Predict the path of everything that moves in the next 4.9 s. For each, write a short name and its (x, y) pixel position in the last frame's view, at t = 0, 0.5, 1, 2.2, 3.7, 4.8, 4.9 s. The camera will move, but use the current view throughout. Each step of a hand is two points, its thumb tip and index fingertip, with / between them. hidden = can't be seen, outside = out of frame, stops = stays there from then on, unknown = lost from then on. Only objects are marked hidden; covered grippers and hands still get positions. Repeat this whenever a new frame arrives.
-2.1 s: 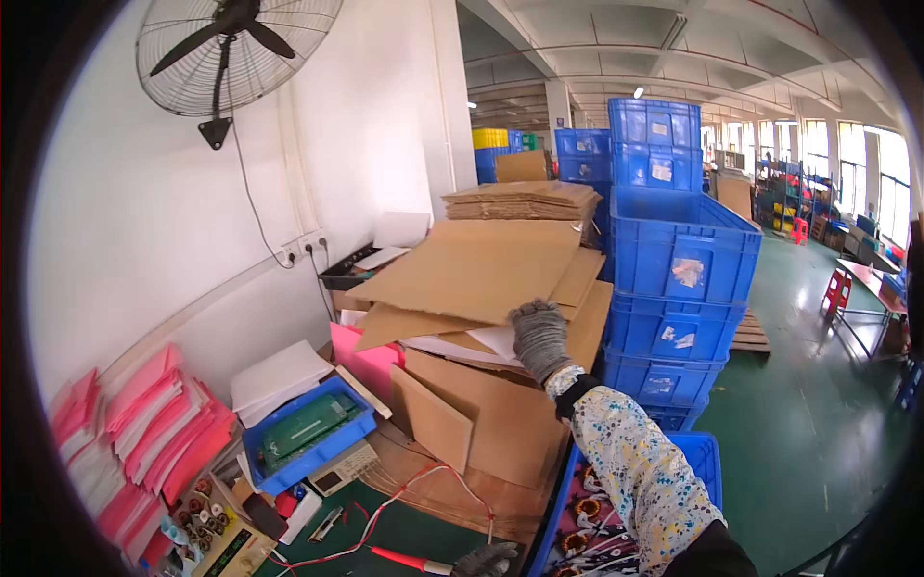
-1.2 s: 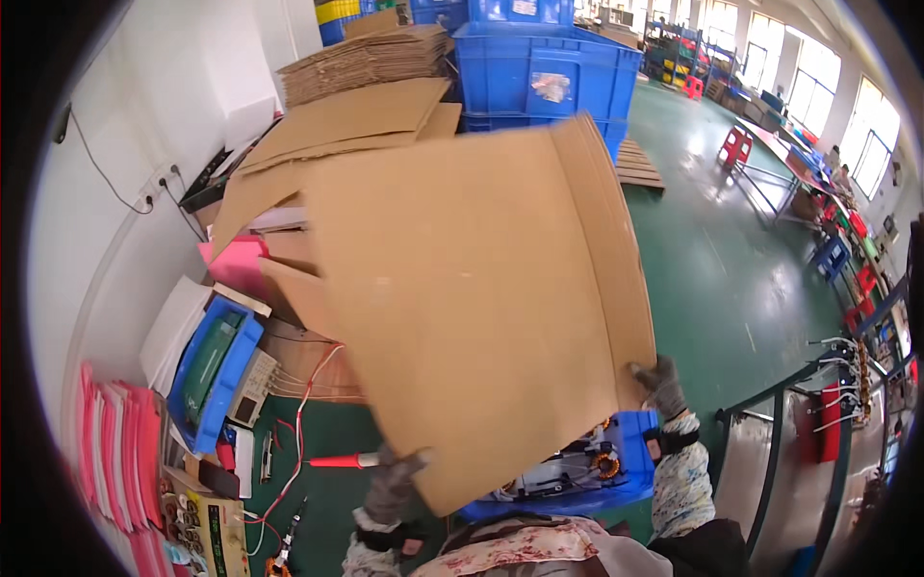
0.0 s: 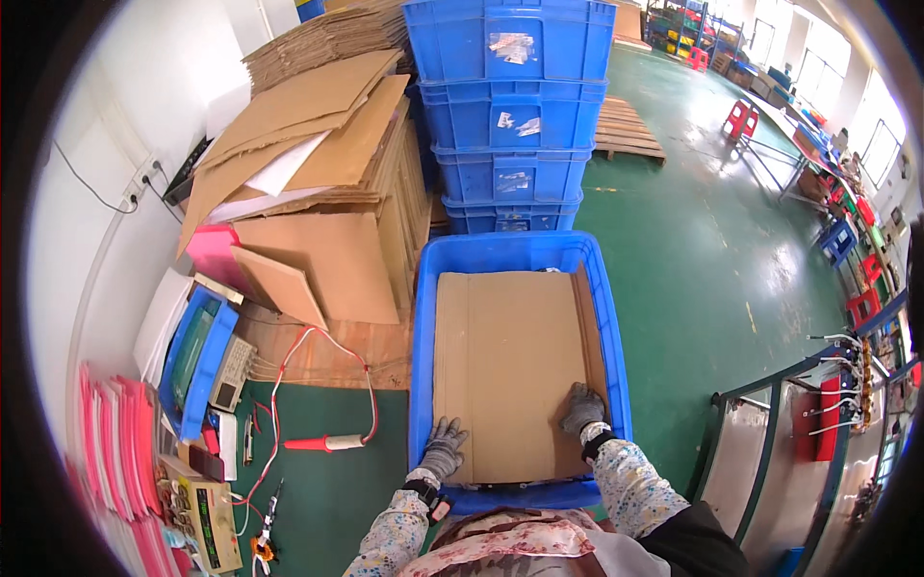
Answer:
single copper coil with leads: (263, 548) (263, 548) (264, 547) (347, 569) (451, 476) (465, 473) (461, 473)
left hand: (461, 454)/(464, 430) (461, 479)/(456, 459) (296, 546)/(271, 540) outside/(367, 570) (404, 507)/(401, 496) (476, 457)/(474, 443) (470, 455)/(470, 443)
right hand: (562, 419)/(578, 381) (487, 444)/(475, 415) (424, 469)/(431, 464) (396, 554)/(390, 534) (498, 478)/(470, 449) (476, 441)/(471, 431) (490, 443)/(493, 437)

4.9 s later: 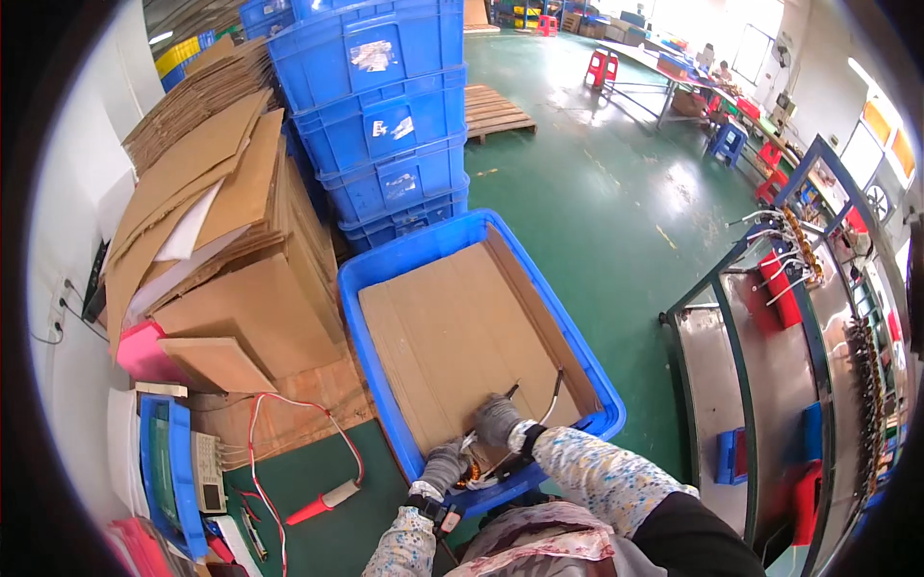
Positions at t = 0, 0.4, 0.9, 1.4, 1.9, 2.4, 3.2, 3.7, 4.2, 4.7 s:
bunch of three copper coils with leads: (808, 261) (808, 261) (808, 261) (808, 261) (808, 261) (796, 269) (825, 306) (738, 451) outside outside
left hand: (467, 452)/(462, 442) (456, 448)/(457, 430) (439, 434)/(436, 423) (643, 251)/(627, 229) (783, 296)/(791, 261) (762, 297)/(769, 261) (775, 330)/(787, 294) (679, 518)/(690, 497) outside outside
right hand: (481, 433)/(480, 426) (485, 439)/(488, 433) (658, 419)/(653, 404) (768, 363)/(765, 355) (824, 310)/(819, 303) (815, 267)/(804, 260) (847, 305)/(837, 294) (741, 352)/(718, 362) (510, 526)/(495, 537) outside

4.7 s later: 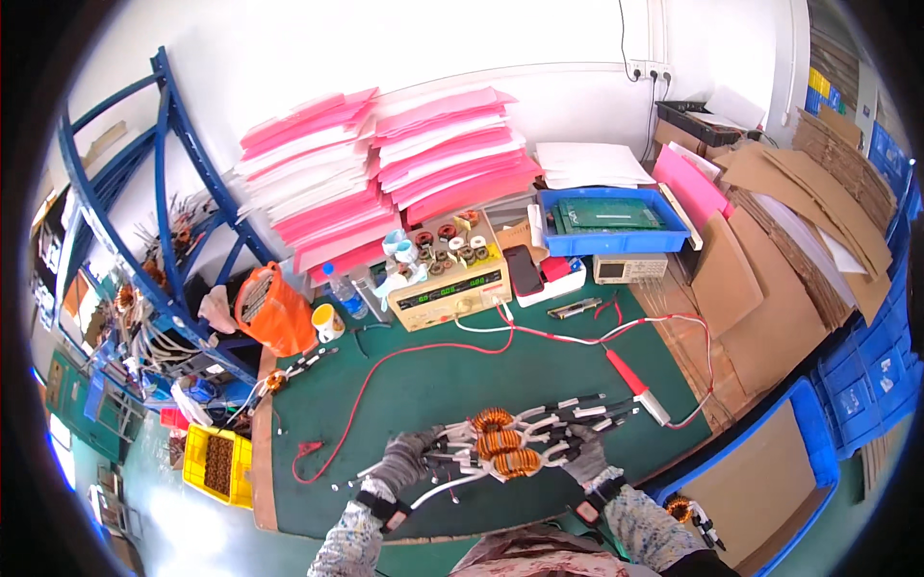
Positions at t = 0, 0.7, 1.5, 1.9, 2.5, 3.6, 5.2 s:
bunch of three copper coils with leads: (500, 443) (493, 389) (494, 381) stops
left hand: (437, 444)/(435, 430) (450, 422)/(457, 400) (574, 556)/(599, 550) outside unknown
right hand: (574, 423)/(562, 420) (547, 403)/(542, 402) outside outside unknown

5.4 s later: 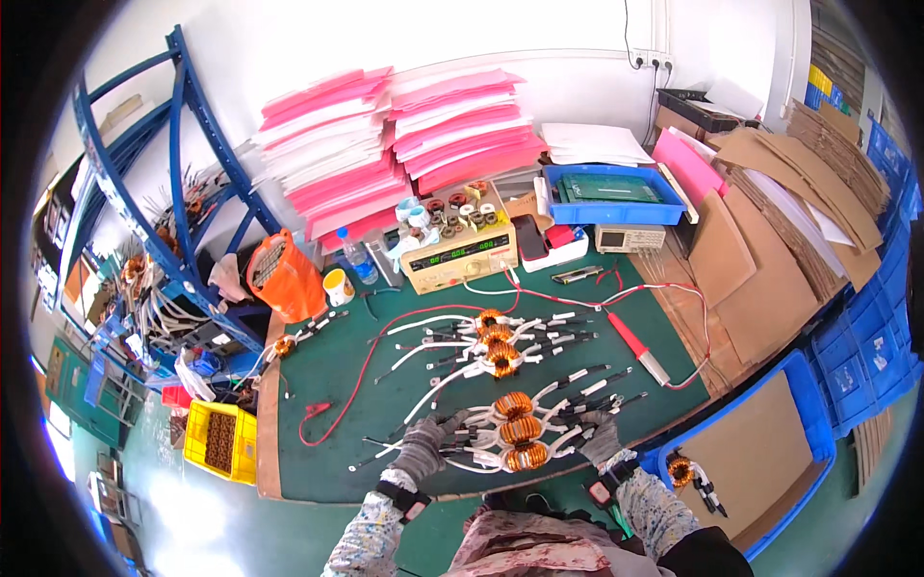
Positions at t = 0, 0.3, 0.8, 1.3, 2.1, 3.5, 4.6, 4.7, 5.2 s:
bunch of three copper coils with leads: (520, 430) (515, 398) (520, 404) (512, 399) stops
red and white test probe: (637, 348) (637, 348) (637, 348) (628, 341) (565, 429) (479, 479) (478, 478) (480, 478) (476, 469)
red alligator clip with lead: (315, 410) (315, 410) (315, 410) (315, 410) (321, 412) (370, 462) (369, 454) (367, 454) (366, 463)
left hand: (443, 460)/(464, 409) (462, 431)/(478, 396) (468, 461)/(481, 435) (425, 484)/(415, 446) (330, 429)/(319, 407) (377, 475)/(380, 463) stops
right hand: (583, 414)/(577, 407) (583, 385)/(574, 384) (565, 435)/(563, 441) (644, 378)/(658, 364) (626, 429)/(623, 414) (522, 517)/(521, 487) (519, 515)/(519, 484) (520, 515)/(520, 485) (508, 507)/(516, 473)

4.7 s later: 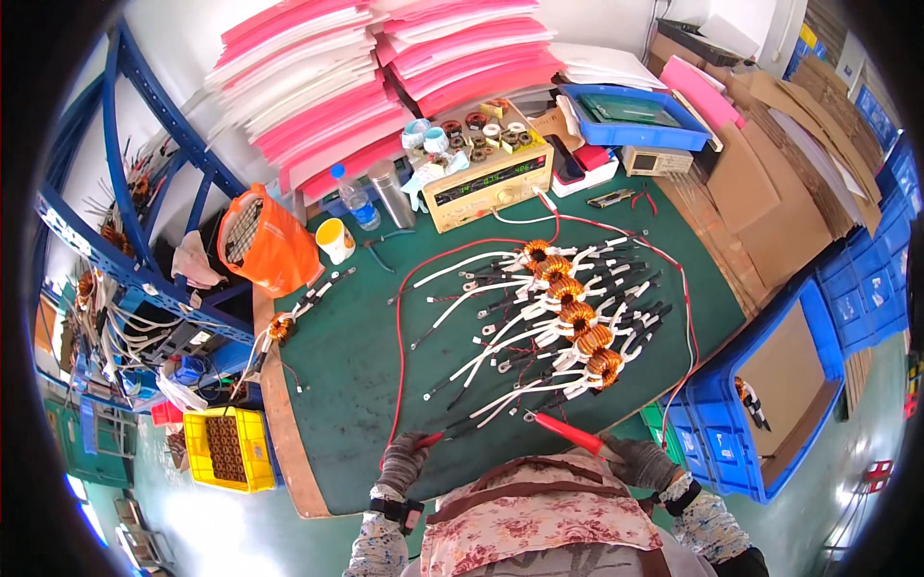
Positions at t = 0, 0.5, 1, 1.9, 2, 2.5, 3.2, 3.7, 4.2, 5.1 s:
red and white test probe: (576, 434) (568, 425) (567, 424) (568, 425) (568, 425) (567, 425) (550, 397) (539, 403) stops
red alligator clip with lead: (430, 439) (428, 448) (430, 447) (429, 448) (429, 448) (429, 449) (412, 409) stops
left hand: (427, 447)/(425, 432) (425, 453)/(424, 439) (426, 451)/(425, 437) (427, 452)/(428, 439) (427, 452)/(427, 439) (426, 452)/(426, 439) (414, 414)/(412, 399) stops
right hand: (613, 462)/(606, 430) (598, 456)/(599, 419) (597, 459)/(598, 421) (596, 461)/(597, 423) (596, 463)/(598, 425) (598, 460)/(600, 423) (576, 426)/(577, 390) (566, 433)/(567, 400) stops

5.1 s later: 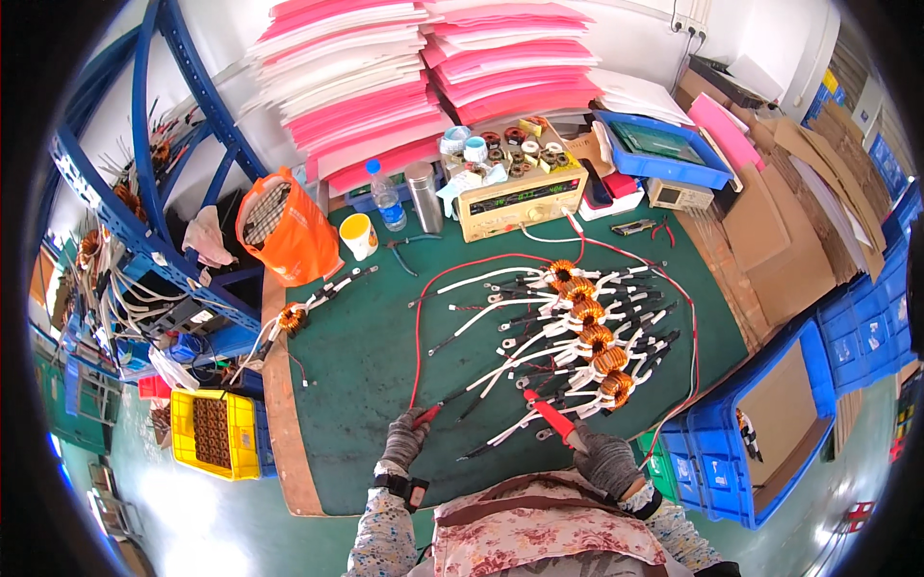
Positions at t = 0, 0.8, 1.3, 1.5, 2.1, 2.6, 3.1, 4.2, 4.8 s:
red and white test probe: (554, 417) (537, 368) (537, 368) (538, 368) (536, 370) (536, 371) (534, 345) (539, 355) (539, 352)
red alligator clip with lead: (427, 414) (445, 434) (449, 431) (451, 431) (453, 431) (455, 432) (384, 415) (425, 374) (428, 375)
left hand: (425, 422)/(422, 407) (443, 438)/(444, 424) (443, 436)/(446, 422) (443, 437)/(447, 423) (446, 438)/(450, 424) (449, 437)/(453, 422) (379, 421)/(379, 407) (425, 382)/(422, 370) (427, 382)/(423, 367)
right hand: (578, 451)/(583, 419) (560, 396)/(559, 367) (562, 397)/(562, 366) (562, 399)/(563, 368) (559, 402)/(562, 372) (561, 401)/(562, 373) (562, 387)/(565, 352) (563, 384)/(563, 355) (563, 380)/(559, 350)

